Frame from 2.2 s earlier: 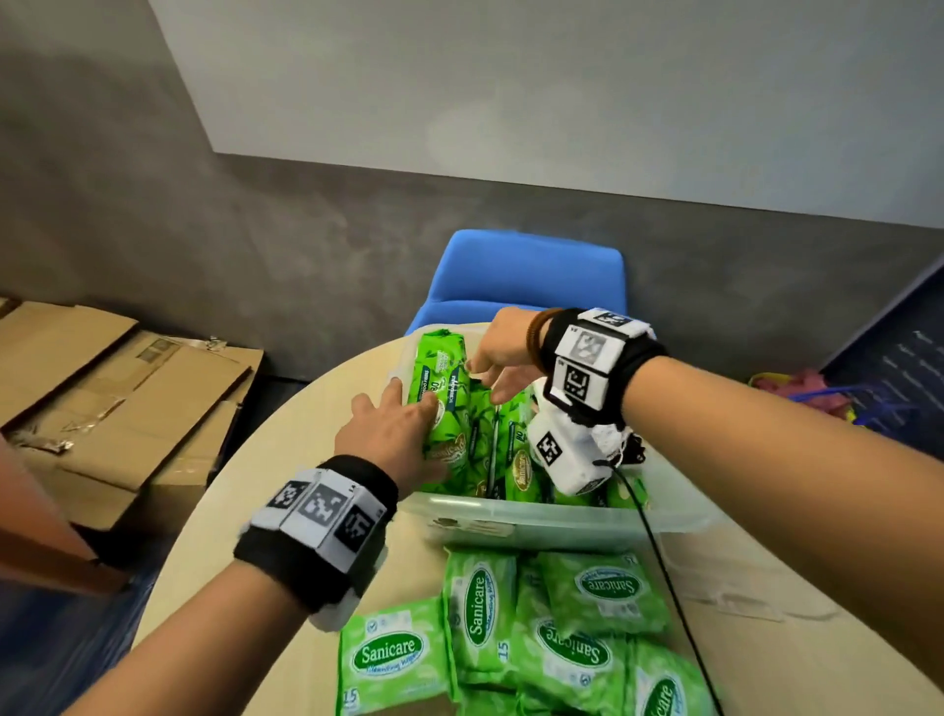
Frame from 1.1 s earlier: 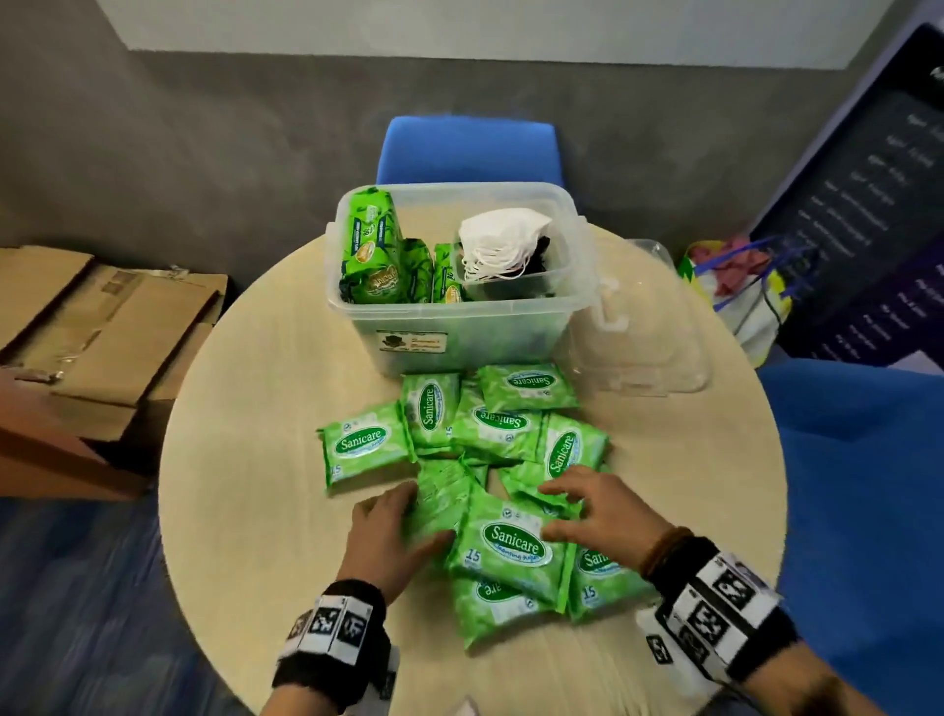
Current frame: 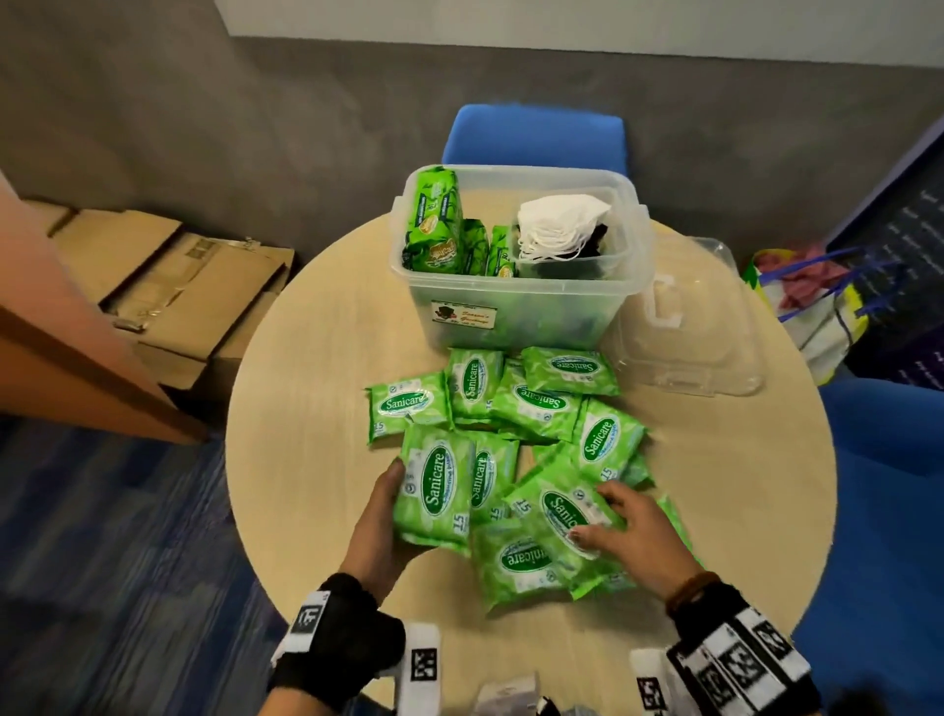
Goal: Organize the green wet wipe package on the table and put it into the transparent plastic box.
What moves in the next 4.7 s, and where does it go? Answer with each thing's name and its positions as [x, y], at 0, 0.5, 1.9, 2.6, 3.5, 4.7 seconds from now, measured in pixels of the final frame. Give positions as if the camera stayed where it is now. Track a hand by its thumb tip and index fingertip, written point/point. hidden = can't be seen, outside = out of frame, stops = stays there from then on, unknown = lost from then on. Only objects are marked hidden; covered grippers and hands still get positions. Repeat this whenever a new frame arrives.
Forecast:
green wet wipe pack: [568, 520] [535, 564] [654, 524] [522, 461] [679, 257] [488, 173]
green wet wipe pack: [437, 486] [501, 521] [612, 537] [489, 462] [635, 250] [477, 159]
green wet wipe pack: [516, 565] hidden [533, 542] [474, 456] [608, 256] [461, 148]
left hand: [412, 464]/[439, 465] [510, 501]/[512, 497] [536, 562]/[510, 512] [515, 451]/[503, 432] [514, 292]/[495, 282] [492, 198]/[470, 131]
right hand: [571, 530]/[588, 485] [563, 540]/[537, 521] [654, 548]/[655, 509] [511, 459]/[527, 431] [649, 279]/[628, 252] [495, 199]/[473, 175]

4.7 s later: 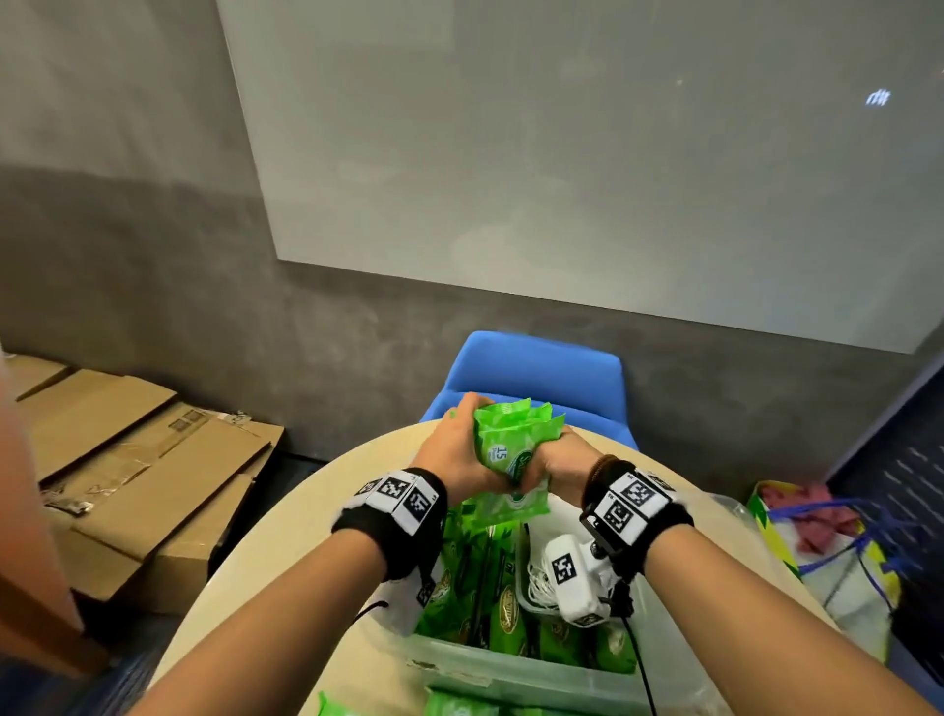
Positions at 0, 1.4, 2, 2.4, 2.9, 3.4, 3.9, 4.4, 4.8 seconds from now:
green wet wipe pack: [513, 455] [486, 470] [467, 464] [490, 491] [497, 473] stops
green wet wipe pack: [501, 435] [473, 459] [451, 461] [472, 487] [474, 474] stops
green wet wipe pack: [487, 428] hidden hidden [454, 484] stops
left hand: [519, 490]/[498, 415] [466, 489]/[465, 471] [471, 536]/[446, 478] [487, 515]/[474, 501] outside outside outside outside outside
right hand: [521, 491]/[496, 453] [491, 521]/[497, 466] [484, 485]/[474, 443] [537, 516]/[524, 467] outside outside outside outside outside

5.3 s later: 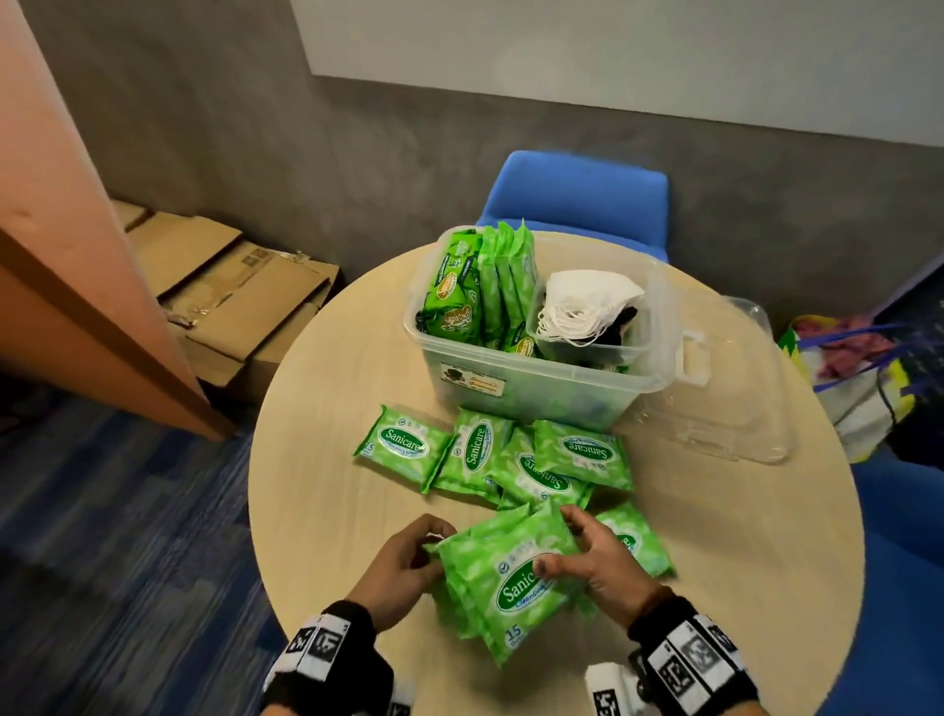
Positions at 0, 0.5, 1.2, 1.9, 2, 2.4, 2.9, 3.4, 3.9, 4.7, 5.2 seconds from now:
green wet wipe pack: [519, 583] [506, 396] [510, 267] [501, 299] [500, 298] [513, 287] [510, 286] [516, 298] stops
green wet wipe pack: [479, 568] [446, 371] [498, 247] [489, 285] [488, 285] [498, 278] [495, 277] [494, 293] stops
green wet wipe pack: [457, 576] [426, 373] [486, 244] [480, 285] [479, 283] [484, 277] [481, 271] [480, 281] stops
green wet wipe pack: [403, 446] [403, 446] [403, 446] [403, 446] [403, 446] [403, 446] [403, 446] [408, 443] [413, 496] [591, 581] [615, 551]
green wet wipe pack: [634, 540] [634, 540] [634, 540] [634, 540] [634, 540] [634, 540] [634, 540] [634, 540] [610, 552] [621, 550] [620, 586]
left hand: [454, 559]/[453, 546] [507, 441]/[442, 355] [506, 278]/[477, 234] [501, 314]/[469, 323] [504, 317]/[475, 335] [509, 329]/[492, 345] [516, 328]/[493, 343] [414, 446]/[362, 436] [399, 490]/[377, 468] [599, 567]/[566, 560] [610, 565]/[581, 576]
right hand: [527, 564]/[539, 511] [525, 385]/[514, 372] [505, 302]/[503, 259] [494, 322]/[485, 258] [496, 320]/[485, 256] [506, 313]/[517, 240] [505, 303]/[508, 253] [638, 430]/[652, 425] [582, 607]/[586, 594] [626, 555]/[644, 526] [635, 604]/[637, 563]

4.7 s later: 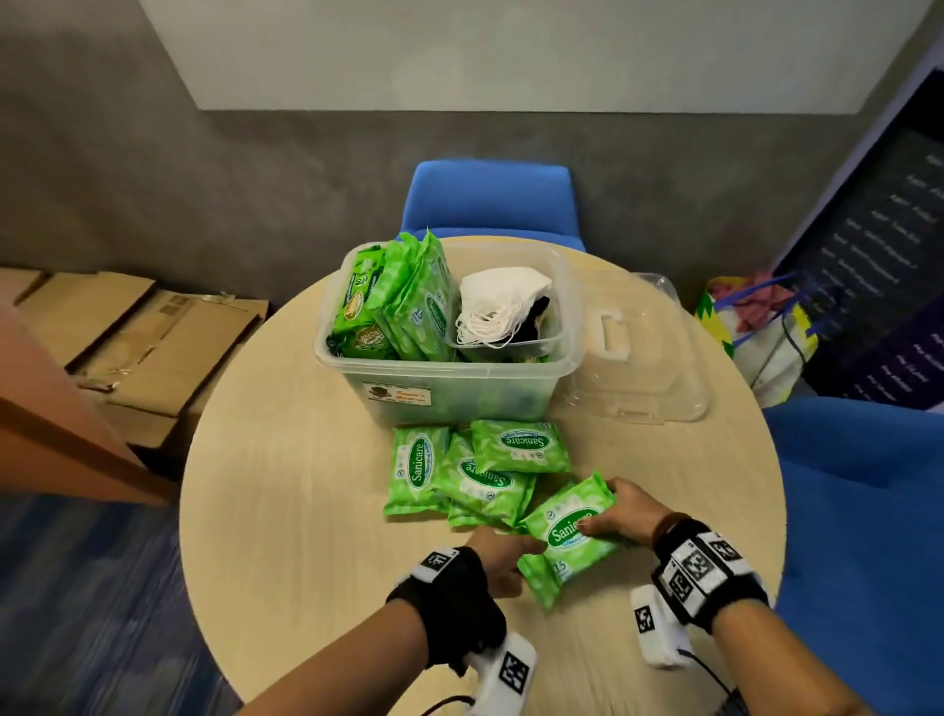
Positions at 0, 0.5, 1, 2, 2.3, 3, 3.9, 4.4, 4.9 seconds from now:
green wet wipe pack: [543, 568] [560, 534] [516, 363] [370, 328] [371, 331] [388, 331] [402, 343] [383, 335] [390, 347]
green wet wipe pack: [571, 531] [572, 566] [528, 403] [389, 339] [387, 340] [405, 336] [416, 349] [396, 344] [399, 352]
left hand: [548, 553]/[516, 553] [556, 548]/[533, 566] [446, 414]/[445, 391] [355, 331]/[341, 302] [346, 330]/[337, 289] [385, 347]/[373, 310] [377, 345]/[384, 333] [354, 338]/[353, 331] [365, 342]/[355, 349]
right hand: [572, 535]/[588, 503] [585, 581]/[584, 540] [528, 434]/[522, 378] [377, 358]/[375, 316] [370, 365]/[372, 331] [422, 352]/[424, 363] [393, 363]/[411, 357] [391, 340]/[419, 360] [400, 362]/[411, 358]

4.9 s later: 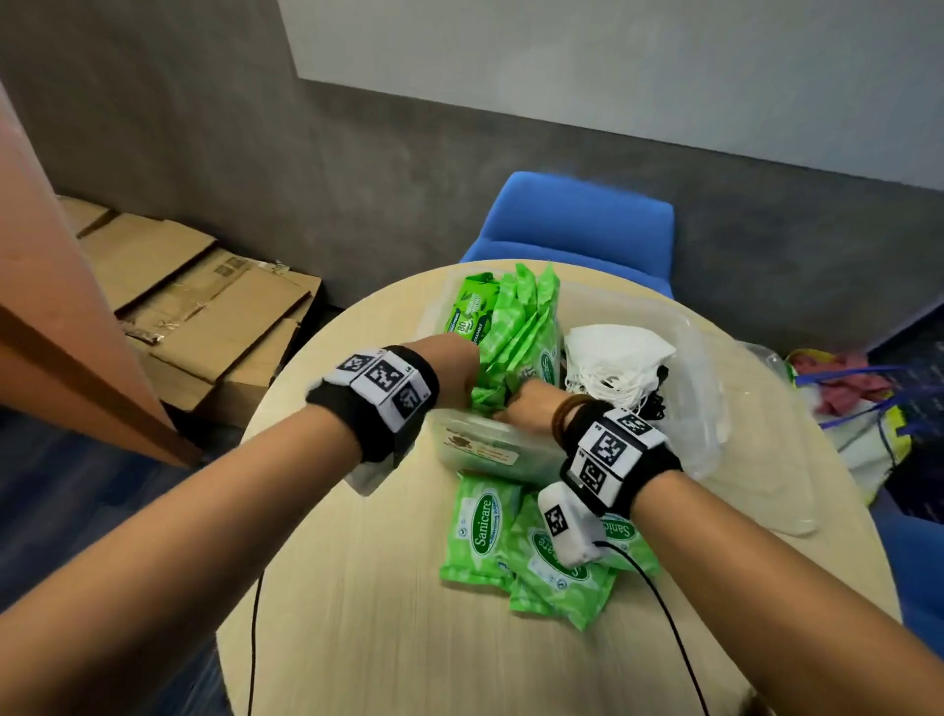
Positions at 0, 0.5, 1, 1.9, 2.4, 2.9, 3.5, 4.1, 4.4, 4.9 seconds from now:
green wet wipe pack: [487, 399] [460, 392] [480, 400] [461, 395] [451, 392] [435, 379] [486, 417] stops
green wet wipe pack: [491, 403] [470, 397] [488, 406] [468, 400] [457, 396] hidden hidden hidden hidden hidden
left hand: [463, 391]/[448, 394] [463, 372]/[465, 322] [482, 388]/[467, 368] [469, 384]/[466, 388] [441, 382]/[431, 363] [429, 383]/[429, 376] [517, 389]/[473, 368] [565, 329]/[535, 283] [550, 334]/[547, 296] [586, 300]/[578, 273]
right hand: [493, 416]/[501, 409] [481, 393]/[504, 388] [501, 395]/[505, 395] [491, 408]/[506, 388] [471, 397]/[467, 385] [449, 388]/[450, 391] [601, 410]/[581, 333] [609, 419]/[604, 363] [611, 421]/[605, 367] [672, 421]/[678, 365]

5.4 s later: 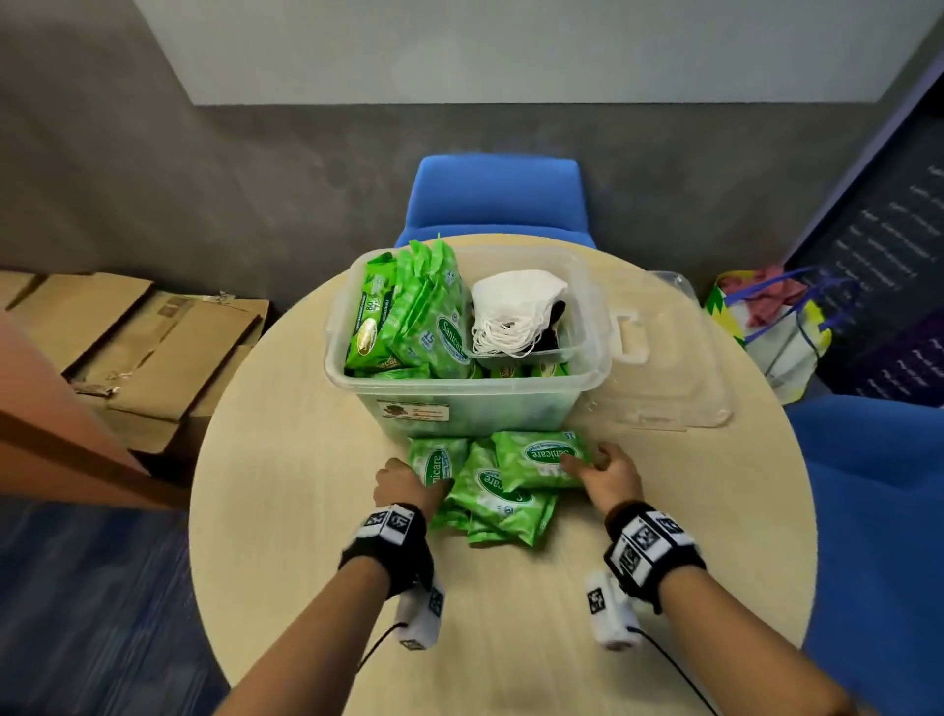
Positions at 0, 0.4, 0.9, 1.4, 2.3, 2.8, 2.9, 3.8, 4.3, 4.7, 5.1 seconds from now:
green wet wipe pack: [437, 472] [411, 507] [394, 447] [459, 239] [431, 332] [466, 341] [452, 319] [451, 336] [462, 334] [467, 339] [465, 358]
green wet wipe pack: [541, 458] [563, 470] [474, 461] [544, 231] [438, 334] [519, 345] [521, 343] [478, 350] [464, 344] [468, 349] [465, 360]
left hand: [449, 481]/[404, 476] [422, 519]/[400, 502] [442, 472]/[425, 435] [419, 339]/[441, 318] [455, 355]/[437, 340] [459, 343]/[446, 326] [439, 314]/[420, 298] [469, 360]/[470, 363] [450, 369]/[438, 340] [460, 348]/[453, 350] [449, 357]/[449, 354]
right hand: [559, 463]/[592, 450] [577, 479]/[586, 470] [474, 486]/[477, 452] [545, 277]/[547, 225] [452, 339]/[441, 324] [527, 346]/[498, 331] [537, 337]/[500, 317] [475, 341]/[439, 324] [463, 356]/[455, 344] [479, 347]/[478, 340] [474, 348]/[462, 342]

